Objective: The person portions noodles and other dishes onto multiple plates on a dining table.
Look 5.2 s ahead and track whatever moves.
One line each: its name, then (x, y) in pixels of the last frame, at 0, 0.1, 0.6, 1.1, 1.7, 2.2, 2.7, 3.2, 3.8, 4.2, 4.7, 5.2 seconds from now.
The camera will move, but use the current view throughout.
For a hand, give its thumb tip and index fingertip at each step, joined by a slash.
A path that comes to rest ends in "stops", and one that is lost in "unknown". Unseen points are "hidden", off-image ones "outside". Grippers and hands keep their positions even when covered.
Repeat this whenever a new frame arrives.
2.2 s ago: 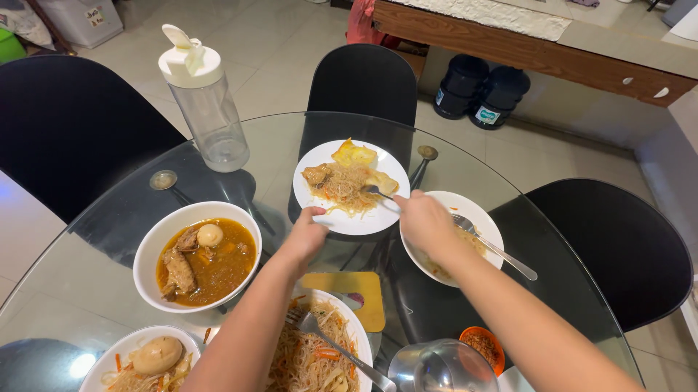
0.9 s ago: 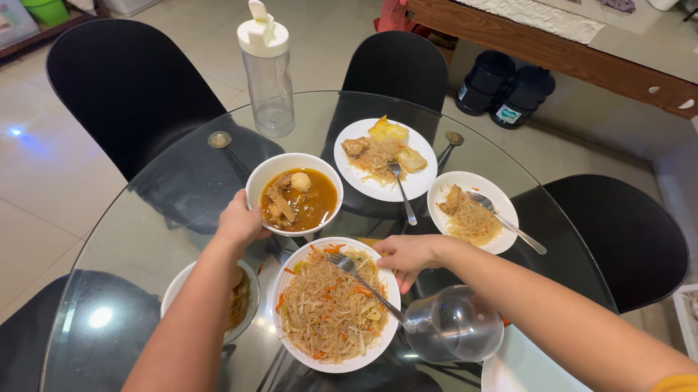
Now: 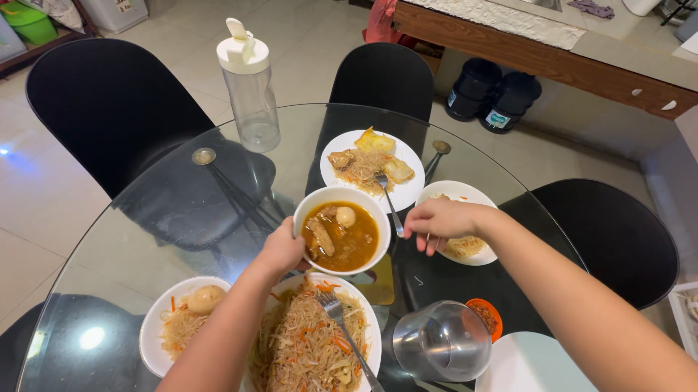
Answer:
white bowl of chicken and egg soup: (341, 231) (354, 234) (390, 240) stops
small white dish of noodles with an egg: (191, 326) (191, 326) (191, 326) (207, 315) (225, 202) (233, 193) stops
white serving bowl of noodles: (314, 342) (314, 342) (314, 342) (314, 342) (314, 342) (314, 342) (309, 358) outside (209, 381) (186, 342) (177, 319) (209, 307)
long metal serving fork: (349, 338) (349, 338) (349, 338) (349, 338) (349, 338) (349, 338) (349, 338) (349, 338) (349, 338) (349, 338) (349, 338) (254, 277)
left hand: (299, 238)/(302, 220) (311, 239)/(315, 223) (351, 236)/(343, 219) (170, 321)/(163, 316) (194, 219)/(198, 215) (220, 238)/(215, 241) (253, 328)/(256, 323) (169, 369)/(173, 362) (144, 364)/(152, 349) (120, 329)/(127, 313) (99, 312)/(101, 299) (144, 323)/(159, 305)
right hand: (411, 231)/(411, 245) (419, 222)/(417, 234) (415, 221)/(411, 229) (368, 224)/(366, 232) (377, 213)/(377, 222) (402, 243)/(402, 249) (330, 283)/(331, 282) (251, 302)/(244, 297) (248, 287)/(244, 284) (239, 267)/(235, 262) (185, 308)/(183, 293) (304, 303)/(293, 285)

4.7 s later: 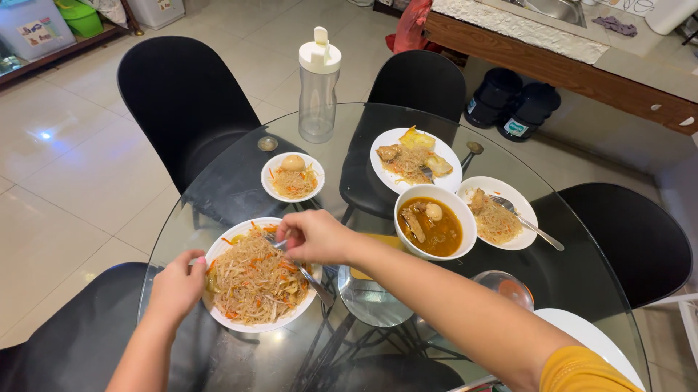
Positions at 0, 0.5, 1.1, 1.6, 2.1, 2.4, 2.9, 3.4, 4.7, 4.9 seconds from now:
white serving bowl of noodles: (263, 274) (285, 268) (353, 237) (355, 226) stops
long metal serving fork: (301, 269) (341, 241) (428, 211) (415, 221) (446, 237) (446, 237) (446, 237) (446, 237) (414, 197) (405, 203)
large white dinner plate: (578, 357) (578, 357) (578, 357) (578, 357) (578, 357) (605, 389) outside (611, 238) (243, 306) (245, 307)
clear drinking tumbler: (487, 305) (487, 305) (487, 305) (487, 305) (487, 305) (487, 305) (495, 313) (527, 319) stops
left hand: (203, 262)/(200, 254) (236, 276)/(243, 264) (311, 230)/(314, 224) (345, 216)/(325, 196) (434, 256)/(436, 247) (487, 276)/(495, 257) (465, 258)/(473, 291) (484, 236)/(505, 276) (146, 331)/(168, 314) (149, 329)/(173, 309)
right hand: (289, 257)/(286, 246) (377, 264)/(367, 250) (436, 238)/(434, 229) (417, 262)/(410, 233) (604, 334)/(601, 323) (595, 345)/(594, 345) outside/(681, 288) (635, 214)/(612, 212) (435, 221)/(429, 214) (429, 213)/(419, 207)

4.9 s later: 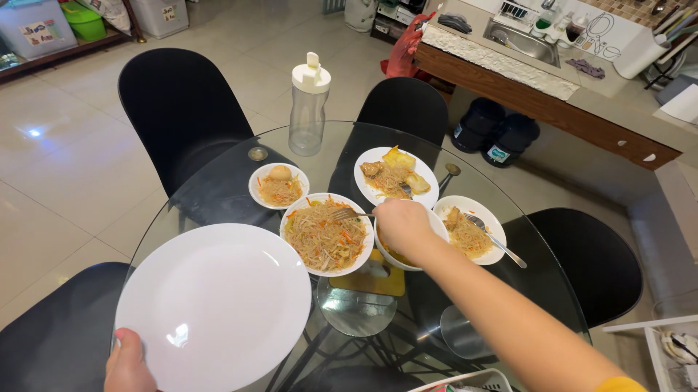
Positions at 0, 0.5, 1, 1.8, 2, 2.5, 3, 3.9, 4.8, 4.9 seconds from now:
long metal serving fork: (365, 215) (360, 224) (354, 227) (364, 201) (368, 199) (345, 234) (359, 210) (325, 217) (355, 222) (350, 224)
large white dinner plate: (213, 308) (224, 305) (229, 299) (234, 296) (234, 296) (224, 303) (229, 298) (280, 275) (223, 295) (219, 298)
left hand: (116, 322)/(142, 307) (131, 314)/(158, 300) (140, 310)/(165, 294) (148, 307)/(170, 292) (150, 307)/(170, 293) (137, 316)/(158, 301) (143, 309)/(164, 295) (202, 287)/(225, 270) (138, 316)/(157, 296) (133, 319)/(153, 299)
right hand: (389, 225)/(381, 219) (369, 229)/(369, 229) (363, 233)/(366, 234) (382, 204)/(381, 210) (381, 202)/(382, 205) (354, 236)/(358, 235) (375, 217)/(374, 222) (360, 218)/(356, 223) (369, 229)/(372, 229) (360, 228)/(364, 229)

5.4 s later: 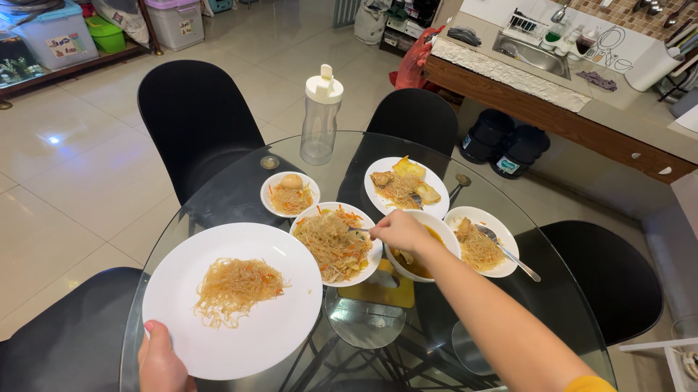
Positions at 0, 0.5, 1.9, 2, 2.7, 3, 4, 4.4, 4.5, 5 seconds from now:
long metal serving fork: (363, 230) (381, 198) (386, 212) (372, 236) (367, 233) (376, 216) (446, 47) (319, 240) (317, 256) (278, 290)
large white dinner plate: (232, 302) (242, 301) (241, 286) (213, 294) (213, 302) (223, 297) (252, 285) (265, 280) (258, 279) (213, 307)
left hand: (150, 319)/(169, 300) (162, 315)/(179, 296) (159, 310)/(183, 289) (131, 321)/(157, 297) (128, 327)/(148, 304) (140, 320)/(163, 300) (176, 305)/(196, 285) (182, 301)/(208, 280) (175, 303)/(201, 281) (124, 335)/(156, 311)
right hand: (372, 234)/(375, 238) (398, 201)/(397, 206) (393, 222)/(396, 222) (389, 235)/(394, 236) (378, 238)/(379, 243) (390, 221)/(391, 226) (480, 66)/(479, 79) (333, 247)/(337, 247) (332, 257)/(337, 257) (298, 292)/(301, 291)

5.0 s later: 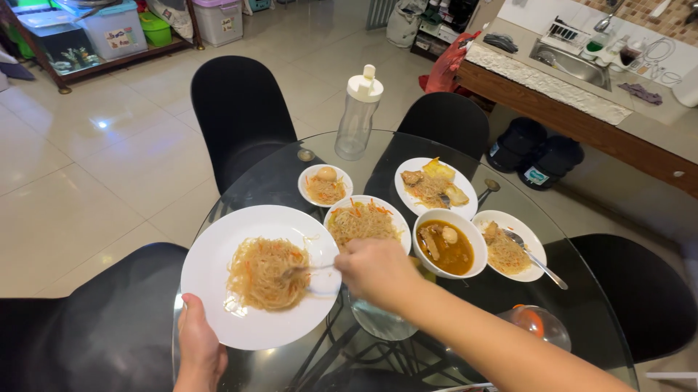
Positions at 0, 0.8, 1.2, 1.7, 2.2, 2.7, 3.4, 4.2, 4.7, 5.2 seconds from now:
long metal serving fork: (321, 268) (314, 283) (331, 271) (325, 293) (345, 294) stops
large white dinner plate: (262, 277) (248, 296) (250, 299) (262, 303) (259, 285) stops
small orange dish of fried garlic: (528, 320) (528, 320) (528, 320) (528, 320) (528, 320) (528, 320) (528, 320) (528, 320) (528, 320) (557, 279)
left hand: (185, 292)/(209, 276) (177, 314)/(197, 299) (182, 310)/(201, 300) (203, 309)/(202, 314) (193, 302)/(183, 316) (453, 316)/(459, 308) (459, 292)/(468, 279) (478, 306)/(497, 298) (492, 301)/(499, 286) (525, 267)/(516, 256)
right hand: (343, 269)/(345, 269) (337, 284)/(336, 285) (350, 273)/(348, 271) (340, 306)/(336, 290) (452, 231)/(447, 225) (490, 296)/(487, 291) (480, 292)/(483, 290) (535, 249)/(537, 251) (553, 299)/(553, 293) (581, 278)/(569, 273)

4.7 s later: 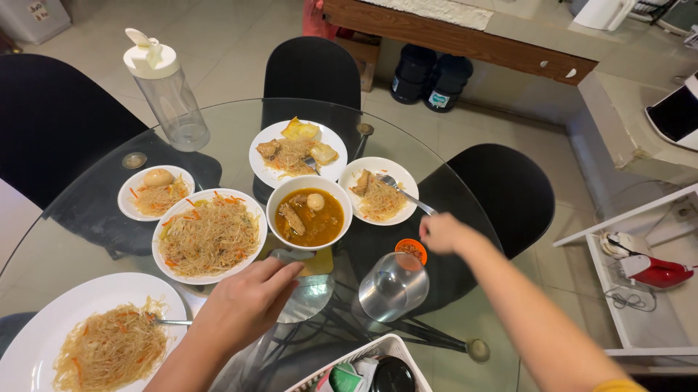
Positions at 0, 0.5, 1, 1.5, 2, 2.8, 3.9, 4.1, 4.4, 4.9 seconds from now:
small orange dish of fried garlic: (410, 254) (411, 217) (355, 182) (353, 188) (351, 184) (295, 162) (263, 157) (225, 169) (147, 186) (121, 177)
left hand: (296, 288)/(301, 267) (345, 228)/(345, 215) (338, 171)/(355, 175) (339, 171)/(355, 173) (336, 171)/(346, 174) (278, 150)/(296, 150) (235, 148)/(257, 147) (191, 162)/(219, 160) (118, 180)/(146, 177) (86, 173)/(113, 171)
right hand: (421, 234)/(421, 227) (425, 210)/(417, 207) (366, 174)/(359, 157) (355, 176)/(351, 171) (392, 172)/(389, 168) (290, 156)/(282, 148) (257, 137)/(250, 128) (210, 167)/(201, 151) (119, 198)/(108, 186) (109, 174)/(102, 171)

